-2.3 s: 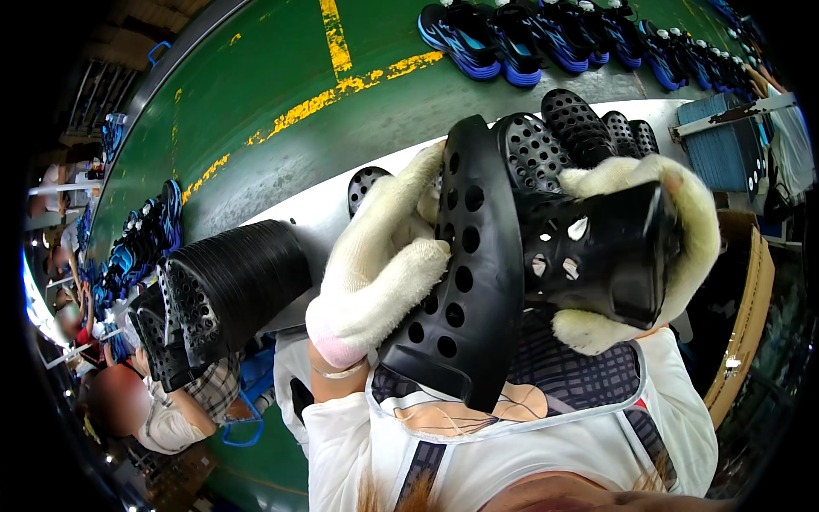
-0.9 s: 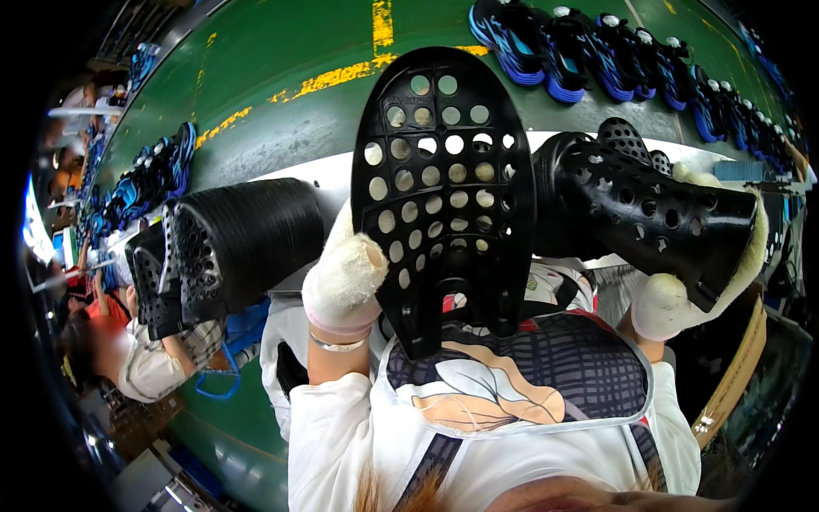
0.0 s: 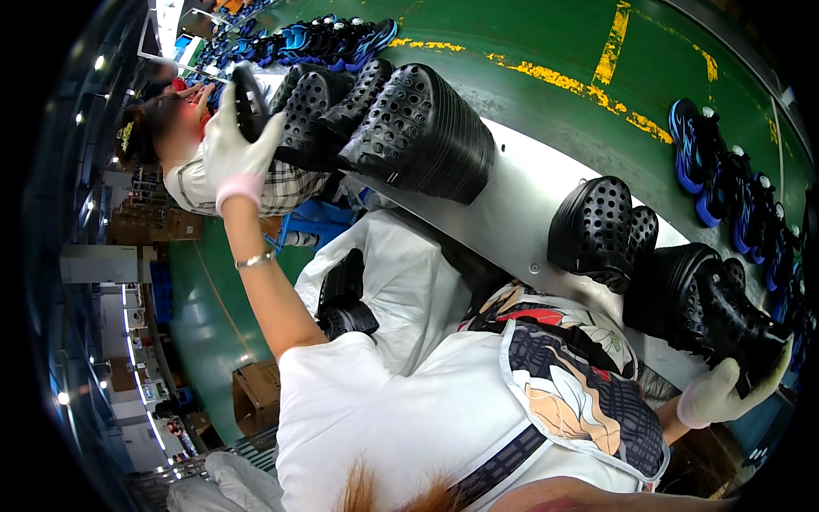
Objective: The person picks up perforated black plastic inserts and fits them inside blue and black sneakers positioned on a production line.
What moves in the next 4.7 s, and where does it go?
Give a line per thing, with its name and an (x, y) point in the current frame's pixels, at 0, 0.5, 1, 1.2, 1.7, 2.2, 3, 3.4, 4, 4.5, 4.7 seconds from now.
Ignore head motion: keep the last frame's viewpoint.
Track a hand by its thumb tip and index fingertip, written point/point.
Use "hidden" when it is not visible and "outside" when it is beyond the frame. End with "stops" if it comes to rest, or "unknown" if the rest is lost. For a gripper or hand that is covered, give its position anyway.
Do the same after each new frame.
black perforated plastic insert: (248, 102) (292, 99) stops
black perforated plastic insert: (740, 320) (735, 332) (734, 316) (711, 313) (684, 277) (682, 267) (650, 260) (640, 250) (621, 248) stops
blue and black sneaker: (691, 143) (691, 143) (691, 143) (691, 143) (691, 143) (691, 143) (691, 143) (691, 143) (691, 143) (691, 143) (658, 125)
left hand: (279, 116)/(229, 84) (291, 107)/(254, 76) (358, 171)/(423, 89) (656, 263)/(700, 209) (692, 190)/(667, 226) (685, 158)/(652, 217) (670, 204)/(679, 202) (656, 185)/(658, 173) (608, 180)/(617, 158) (634, 150)/(637, 120) (627, 147)/(629, 129)
right hand: (742, 356)/(783, 341) (730, 371)/(778, 349) (747, 372)/(784, 304) (734, 369)/(768, 290) (687, 323)/(707, 291) (689, 307)/(683, 299) (643, 304)/(668, 254) (648, 297)/(650, 266) (625, 306)/(638, 269) (707, 376)/(725, 360) (709, 372)/(728, 354)

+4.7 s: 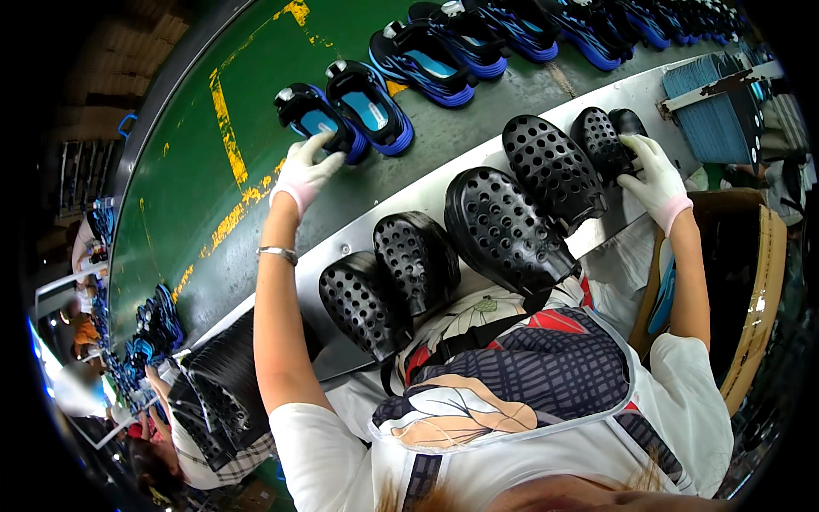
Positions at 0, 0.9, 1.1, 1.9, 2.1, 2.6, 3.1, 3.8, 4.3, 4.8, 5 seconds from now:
black perforated plastic insert: (628, 131) (504, 94) (322, 200) (332, 142) (318, 129) hidden hidden hidden hidden hidden hidden
black perforated plastic insert: hidden hidden hidden hidden hidden hidden hidden (634, 143) (623, 133) (546, 104) (323, 206)
blue and black sneaker: (320, 122) hidden hidden (288, 158) (291, 156) (293, 145) (300, 146) (279, 171) (258, 186) stops
left hand: (336, 158)/(325, 139) (295, 136)/(334, 101) (228, 168)/(283, 132) (347, 202)/(330, 164) (354, 189)/(336, 152) (363, 161)/(360, 152) (363, 160)/(362, 150) (293, 203)/(283, 183) (295, 207)/(278, 180) (315, 166)/(317, 127) (276, 219)/(335, 139)
right hand: (621, 179)/(621, 142) (563, 141)/(561, 86) (388, 196)/(349, 149) (344, 141)/(367, 114) (328, 126)/(345, 102) (333, 136)/(330, 131) (317, 145)/(324, 131) (665, 134)/(665, 130) (641, 162)/(638, 143) (601, 150)/(591, 119) (399, 234)/(368, 211)

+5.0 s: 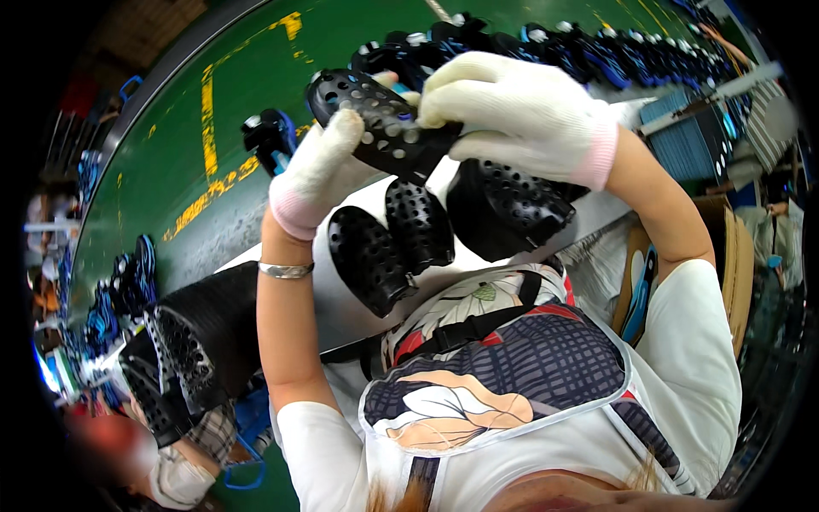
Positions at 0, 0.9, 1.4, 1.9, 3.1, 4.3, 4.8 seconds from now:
black perforated plastic insert: (380, 123) (360, 108) (323, 107) hidden hidden hidden hidden
black perforated plastic insert: hidden hidden hidden hidden (602, 150) (585, 149) (600, 110)
blue and black sneaker: (349, 113) (349, 113) (331, 112) (324, 113) (261, 138) stops
left hand: (349, 106)/(398, 81) (372, 158)/(353, 126) (373, 143)/(369, 135) (375, 144)/(375, 139) (348, 125)/(336, 95) (336, 142)/(334, 130) (349, 113)/(352, 102)
right hand: (454, 146)/(435, 118) (378, 102)/(407, 92) (332, 108)/(361, 94) (338, 118)/(347, 112) (629, 125)/(628, 112) (587, 175)/(601, 160) (608, 138)/(622, 107)

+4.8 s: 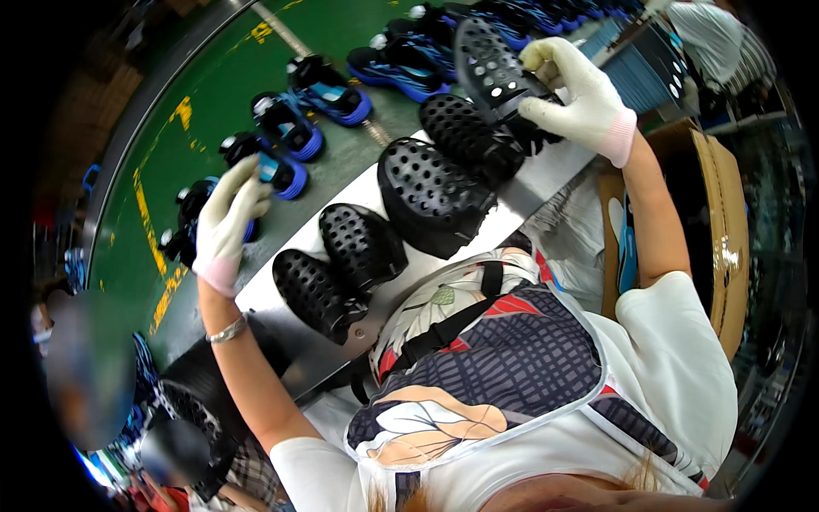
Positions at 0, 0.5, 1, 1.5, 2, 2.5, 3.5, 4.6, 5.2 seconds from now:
black perforated plastic insert: (502, 77) (235, 215) (264, 175) (248, 162) hidden hidden hidden hidden hidden
blue and black sneaker: (269, 165) (269, 165) (269, 165) (242, 169) (240, 172) (242, 179) (197, 233) stops
blue and black sneaker: (287, 125) (287, 125) (287, 125) (287, 125) (287, 125) (287, 125) (259, 165) (224, 178) (224, 178)
left hand: (250, 179)/(256, 161) (170, 203)/(201, 187) (267, 198)/(260, 187) (304, 178)/(293, 177) (302, 181)/(294, 178) (275, 191)/(268, 196) (225, 153)/(227, 140) (282, 169)/(273, 147) (270, 184)/(263, 166)
right hand: (524, 105)/(531, 63) (247, 217)/(267, 170) (275, 172)/(299, 143) (269, 170)/(274, 159) (264, 170)/(261, 163) (430, 33)/(431, 22) (589, 141)/(598, 120) (528, 142)/(536, 128) (532, 142)/(526, 107)

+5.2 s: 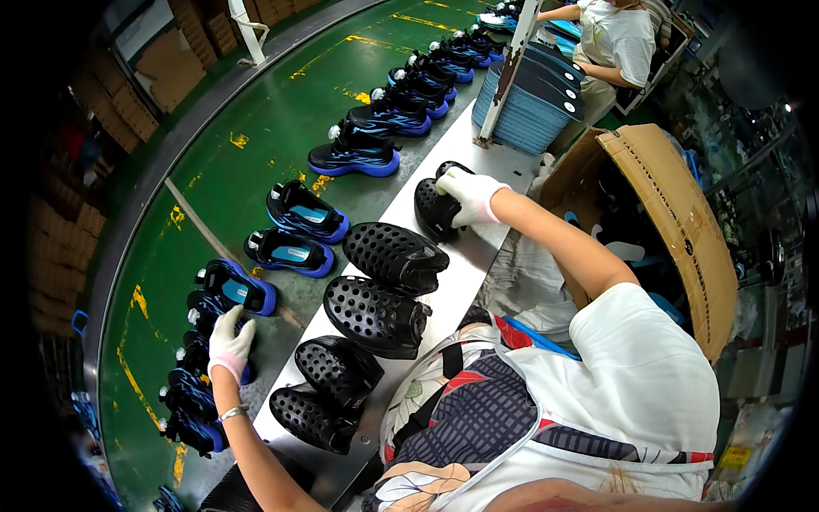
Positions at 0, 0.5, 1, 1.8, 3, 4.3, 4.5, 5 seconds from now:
black perforated plastic insert: (436, 207) (442, 181) (211, 368) (207, 332) (196, 333) (205, 321) hidden hidden
blue and black sneaker: (237, 287) (237, 287) (225, 295) (211, 306) (221, 306) (221, 310) (225, 311) (214, 334)
left hand: (250, 323)/(239, 308) (241, 324)/(230, 308) (172, 320)/(207, 291) (253, 317)/(247, 309) (266, 304)/(259, 301) (269, 310)/(266, 312) (261, 315)/(256, 318) (233, 340)/(215, 328)
right hand: (457, 222)/(442, 192) (471, 200)/(462, 158) (253, 336)/(214, 309) (236, 294)/(241, 266) (220, 292)/(234, 267) (228, 312)/(233, 293) (248, 257)/(253, 236) (476, 216)/(474, 208)

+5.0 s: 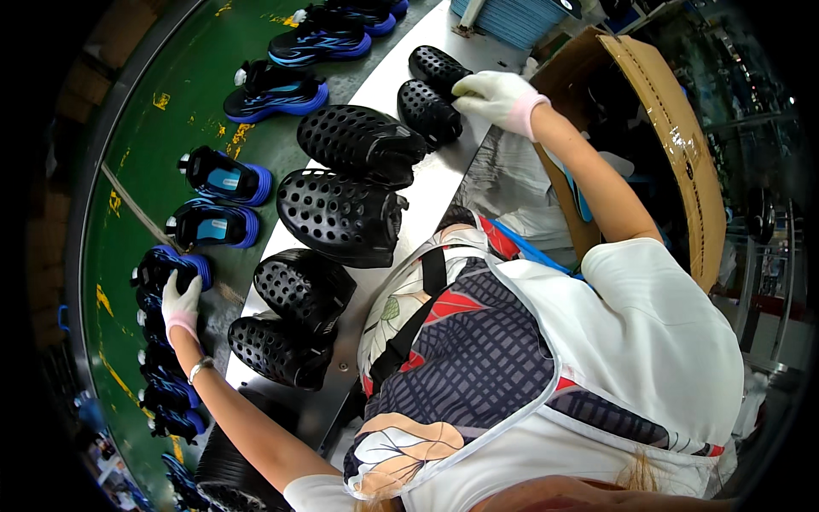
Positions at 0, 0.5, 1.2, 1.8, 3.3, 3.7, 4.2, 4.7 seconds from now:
black perforated plastic insert: (439, 69) (445, 68) (303, 59) (139, 293) hidden hidden hidden hidden
blue and black sneaker: (212, 225) (212, 225) (212, 225) (212, 225) (190, 246) (191, 250) (175, 259) (169, 272)
left hand: (191, 278)/(172, 268) (178, 280)/(162, 270) (152, 241)/(155, 226) (142, 273)/(140, 251) (248, 250)/(242, 243) (251, 251)/(245, 247) (206, 258)/(193, 258) (194, 285)/(170, 270)
right hand: (464, 103)/(461, 93) (464, 91)/(465, 69) (380, 66)/(368, 27) (169, 275)/(174, 229) (208, 246)/(208, 237) (199, 254)/(197, 247) (266, 96)/(267, 76) (452, 123)/(443, 85)

